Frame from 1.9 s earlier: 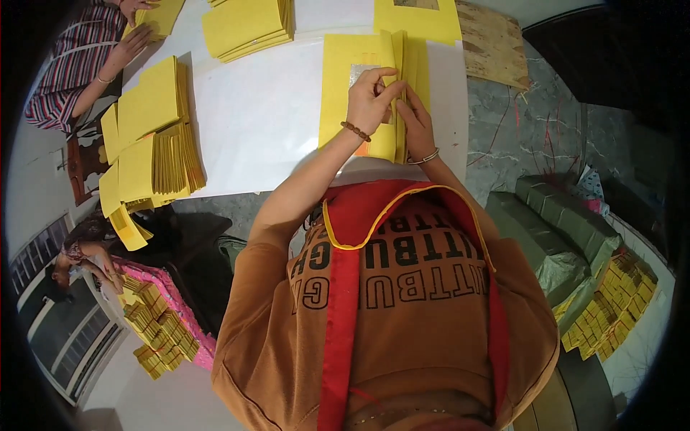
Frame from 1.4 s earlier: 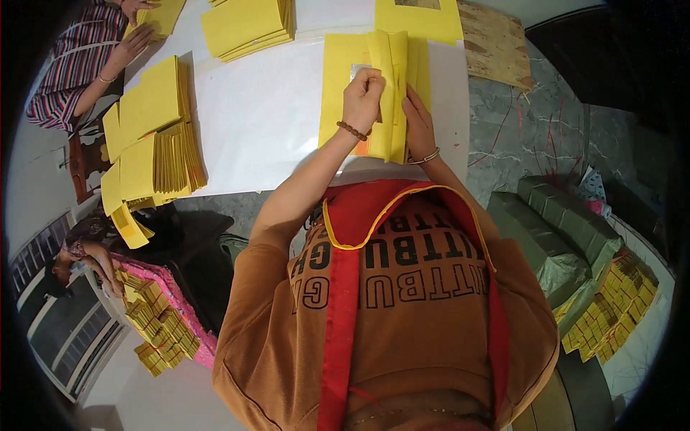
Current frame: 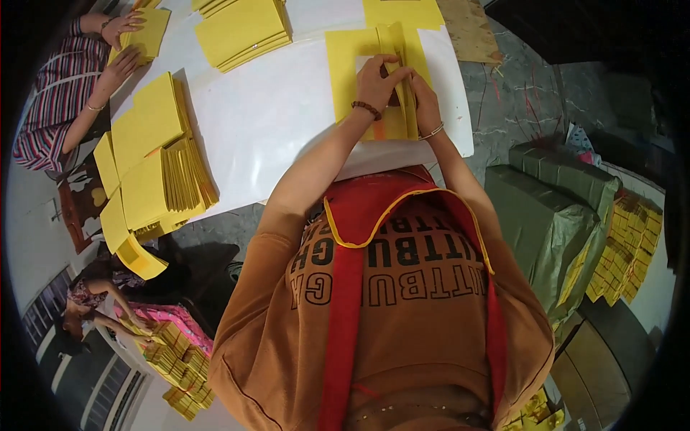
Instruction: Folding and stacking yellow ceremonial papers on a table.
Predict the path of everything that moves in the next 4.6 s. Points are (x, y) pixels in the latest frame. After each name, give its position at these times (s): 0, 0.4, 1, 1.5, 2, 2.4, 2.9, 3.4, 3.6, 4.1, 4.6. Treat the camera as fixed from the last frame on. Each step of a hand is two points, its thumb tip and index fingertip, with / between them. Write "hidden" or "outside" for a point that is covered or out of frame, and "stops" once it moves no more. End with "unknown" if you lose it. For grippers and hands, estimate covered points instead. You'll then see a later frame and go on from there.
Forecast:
left hand: (407, 71)/(394, 63) (406, 72)/(394, 65) (385, 68)/(386, 69) (384, 68)/(385, 60) (397, 69)/(392, 62) (396, 69)/(392, 63) (389, 65)/(391, 67) (383, 62)/(381, 62) stops

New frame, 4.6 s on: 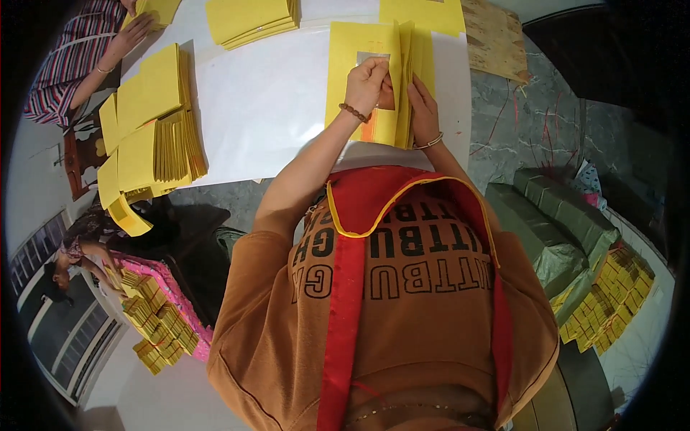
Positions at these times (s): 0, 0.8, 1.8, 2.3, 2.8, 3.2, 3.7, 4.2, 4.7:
left hand: (386, 63)/(393, 67) (403, 70)/(392, 60) (404, 72)/(395, 62) (393, 70)/(392, 64) (403, 71)/(398, 62) (405, 74)/(397, 63) (403, 74)/(396, 64) (399, 69)/(396, 62) (402, 74)/(397, 64)

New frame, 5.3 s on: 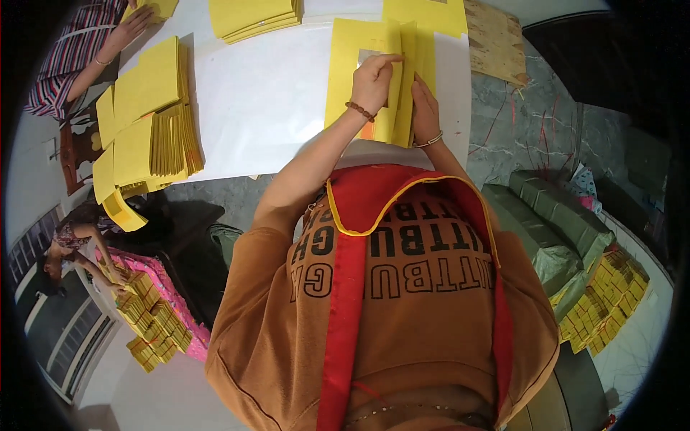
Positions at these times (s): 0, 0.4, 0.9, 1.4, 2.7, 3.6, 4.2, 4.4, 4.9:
left hand: (393, 66)/(395, 60) (406, 69)/(400, 61) (388, 64)/(388, 62) (406, 69)/(400, 63) (399, 71)/(396, 58) (402, 69)/(398, 63) (396, 69)/(395, 58) (405, 70)/(399, 60) (406, 72)/(397, 60)

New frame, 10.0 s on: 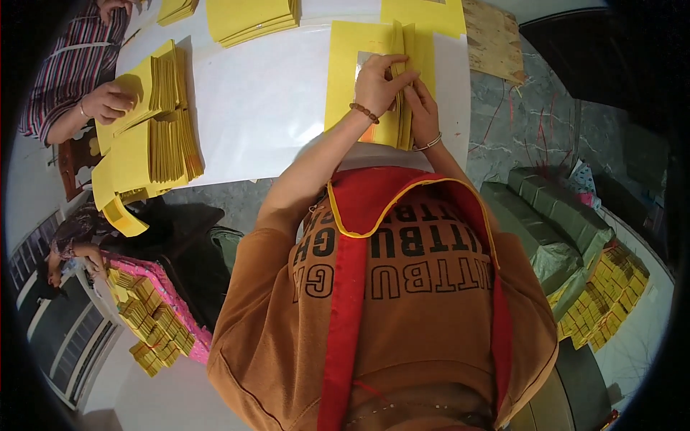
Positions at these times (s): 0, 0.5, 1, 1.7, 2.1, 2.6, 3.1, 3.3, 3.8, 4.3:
left hand: (412, 75)/(403, 61) (409, 75)/(401, 61) (396, 72)/(396, 64) (409, 73)/(401, 60) (402, 72)/(398, 60) (405, 72)/(403, 58) (401, 71)/(397, 61) (414, 68)/(403, 61) (410, 63)/(403, 62) (408, 60)/(404, 60)

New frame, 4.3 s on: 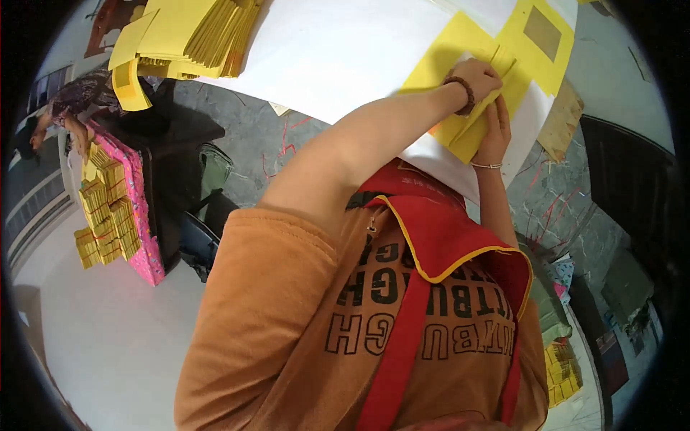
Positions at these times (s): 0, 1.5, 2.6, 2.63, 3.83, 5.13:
stack of yellow papers with silver foil square: (469, 102) (468, 93) (465, 91) (465, 91) (463, 83) (452, 79)
left hand: (499, 86)/(493, 83) (498, 95)/(498, 81) (492, 88)/(488, 83) (493, 88)/(489, 84) (444, 15)/outside (463, 44)/(471, 35)
right hand: (492, 107)/(495, 95) (492, 110)/(489, 91) (487, 106)/(490, 91) (488, 106)/(490, 91) (476, 110)/(486, 91) (484, 93)/(471, 79)

